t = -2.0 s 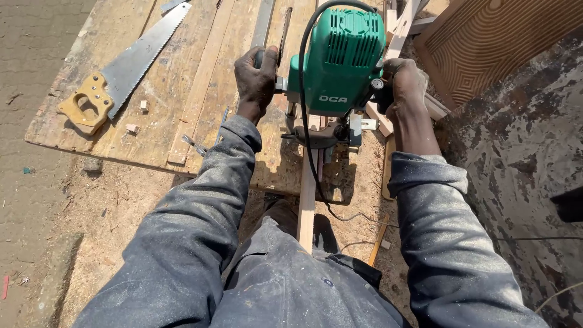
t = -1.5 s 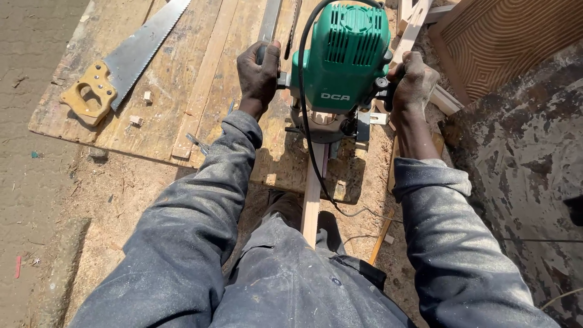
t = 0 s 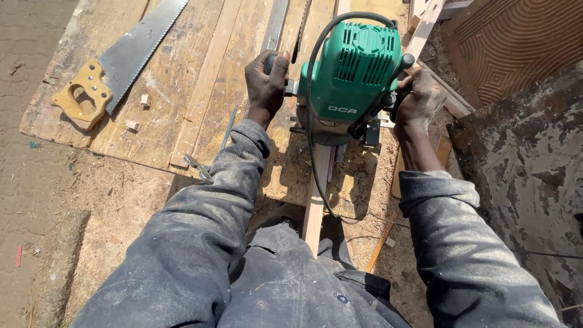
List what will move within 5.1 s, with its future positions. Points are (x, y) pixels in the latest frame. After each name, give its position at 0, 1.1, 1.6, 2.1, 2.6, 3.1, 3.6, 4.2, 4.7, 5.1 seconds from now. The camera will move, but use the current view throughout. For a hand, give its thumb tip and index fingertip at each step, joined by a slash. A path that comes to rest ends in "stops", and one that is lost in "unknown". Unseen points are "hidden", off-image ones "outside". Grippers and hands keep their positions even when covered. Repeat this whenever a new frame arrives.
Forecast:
green DCA plunge router: (346, 87) (344, 90) (352, 86) (350, 88) (348, 75) (352, 47) (347, 51) (351, 40) stops
left hand: (286, 53)/(279, 73) (284, 54)/(274, 76) (289, 49)/(280, 70) (287, 52)/(282, 69) (287, 40)/(279, 62) (290, 8)/(283, 32) (289, 14)/(283, 36) (290, 3)/(286, 26) (289, 7)/(281, 30) (290, 11)/(282, 32)
right hand: (417, 75)/(401, 88) (419, 74)/(397, 88) (429, 69)/(407, 83) (428, 67)/(406, 85) (419, 58)/(398, 69) (428, 32)/(402, 49) (417, 36)/(397, 47) (432, 22)/(401, 42) (419, 26)/(397, 42) (419, 27)/(397, 40)

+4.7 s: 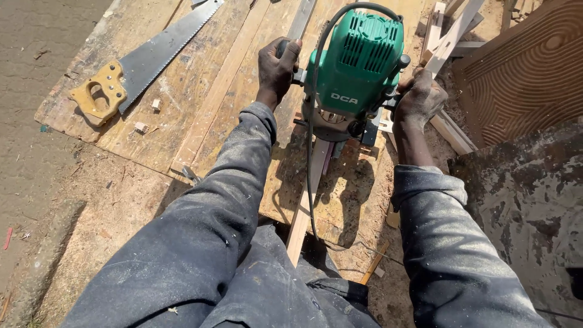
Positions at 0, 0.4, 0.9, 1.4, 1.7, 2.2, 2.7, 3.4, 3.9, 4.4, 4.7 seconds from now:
right hand: (419, 72)/(398, 83) (420, 72)/(398, 81) (428, 63)/(401, 78) (419, 66)/(395, 79) (429, 64)/(403, 76) (419, 65)/(394, 77) (414, 66)/(393, 77) (423, 65)/(403, 79) (418, 69)/(397, 85) (421, 72)/(398, 85) (411, 73)/(391, 86)

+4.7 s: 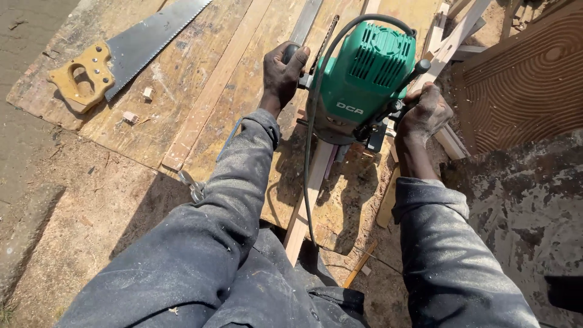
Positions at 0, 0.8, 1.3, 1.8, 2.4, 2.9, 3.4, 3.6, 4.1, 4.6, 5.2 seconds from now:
green DCA plunge router: (358, 87) (360, 87) (379, 71) (384, 64) (397, 104) (384, 107) (381, 101) (379, 102) (371, 104) (377, 97) (372, 99)
long pale wooden strip: (318, 169) (318, 169) (318, 169) (322, 156) (324, 182) stops
left hand: (308, 49)/(296, 66) (310, 49)/(299, 67) (284, 71)/(288, 63) (310, 251)/(284, 219) (305, 148)/(298, 125) (324, 63)/(314, 81) (325, 57)/(314, 76) (325, 59)/(314, 77) (319, 65)/(313, 80) (323, 56)/(313, 72) (319, 62)/(312, 75)
right hand: (429, 87)/(406, 99) (429, 89)/(405, 98) (459, 78)/(431, 91) (456, 67)/(436, 81) (472, 111)/(447, 123) (458, 104)/(433, 113) (456, 99)/(432, 106) (453, 101)/(428, 109) (440, 96)/(419, 107) (457, 94)/(426, 105) (443, 98)/(420, 105)

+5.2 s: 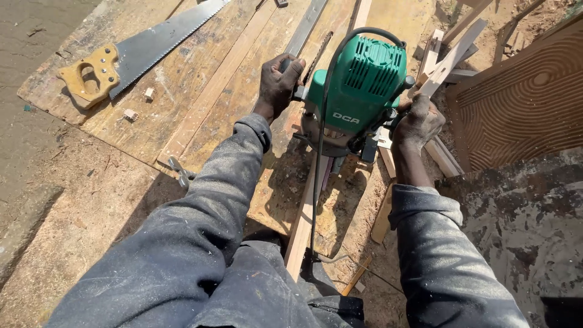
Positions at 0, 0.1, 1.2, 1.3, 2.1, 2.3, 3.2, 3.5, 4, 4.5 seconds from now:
green DCA plunge router: (353, 97) (354, 98) (349, 108) (349, 106) (344, 116) (349, 111) (348, 112) (347, 117) (339, 125) (345, 123)
left hand: (305, 61)/(299, 73) (304, 62)/(295, 77) (300, 71)/(295, 83) (302, 73)/(296, 85) (295, 71)/(288, 84) (296, 75)/(285, 90) (295, 75)/(287, 87) (293, 79)/(284, 92) (290, 89)/(288, 98) (290, 85)/(283, 98)
right hand: (419, 97)/(398, 104) (421, 99)/(400, 109) (412, 103)/(391, 114) (414, 103)/(393, 112) (418, 107)/(395, 115) (424, 114)/(399, 120) (419, 114)/(395, 122) (421, 119)/(395, 127) (401, 121)/(387, 130) (420, 126)/(394, 132)

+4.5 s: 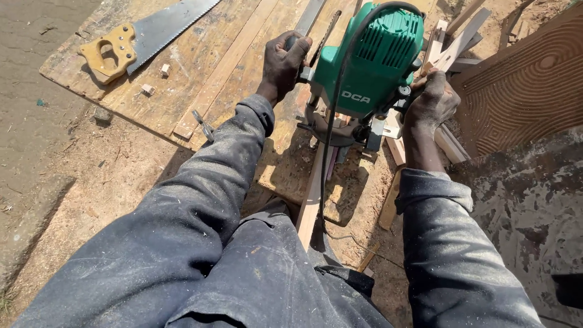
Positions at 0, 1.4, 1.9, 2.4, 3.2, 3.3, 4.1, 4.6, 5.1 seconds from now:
green DCA plunge router: (363, 77) (365, 64) (365, 71) (363, 74) (357, 82) (359, 80) (366, 62) stops
left hand: (310, 40)/(302, 55) (315, 29)/(308, 42) (315, 35)/(309, 47) (313, 39)/(307, 51) (311, 50)/(306, 59) (310, 46)/(305, 56) (315, 28)/(308, 38) stops
right hand: (436, 74)/(410, 84) (435, 61)/(411, 73) (438, 68)/(413, 81) (434, 68)/(409, 82) (420, 80)/(403, 91) (427, 74)/(403, 85) (439, 58)/(416, 75) (436, 63)/(409, 77) (431, 59)/(406, 70)

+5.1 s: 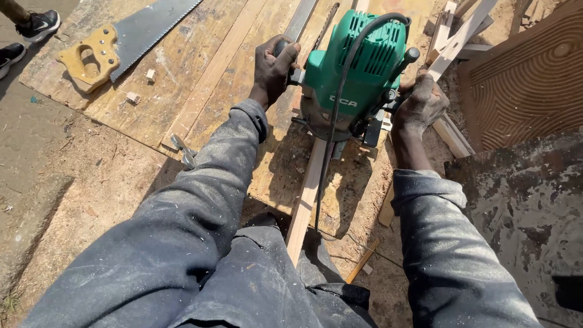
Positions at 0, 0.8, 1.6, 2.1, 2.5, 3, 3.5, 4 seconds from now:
green DCA plunge router: (352, 80) (360, 73) (355, 67) (363, 53) (364, 53) (362, 56) (358, 66) (355, 76)
left hand: (300, 45)/(294, 56) (307, 35)/(301, 47) (305, 29)/(302, 37) (311, 16)/(303, 28) (311, 13)/(305, 25) (309, 19)/(303, 31) (307, 25)/(304, 34) (304, 37)/(301, 45)
right hand: (424, 77)/(398, 87) (436, 69)/(410, 79) (427, 59)/(410, 71) (442, 50)/(416, 65) (442, 46)/(414, 63) (440, 52)/(411, 65) (428, 58)/(410, 72) (429, 68)/(411, 83)

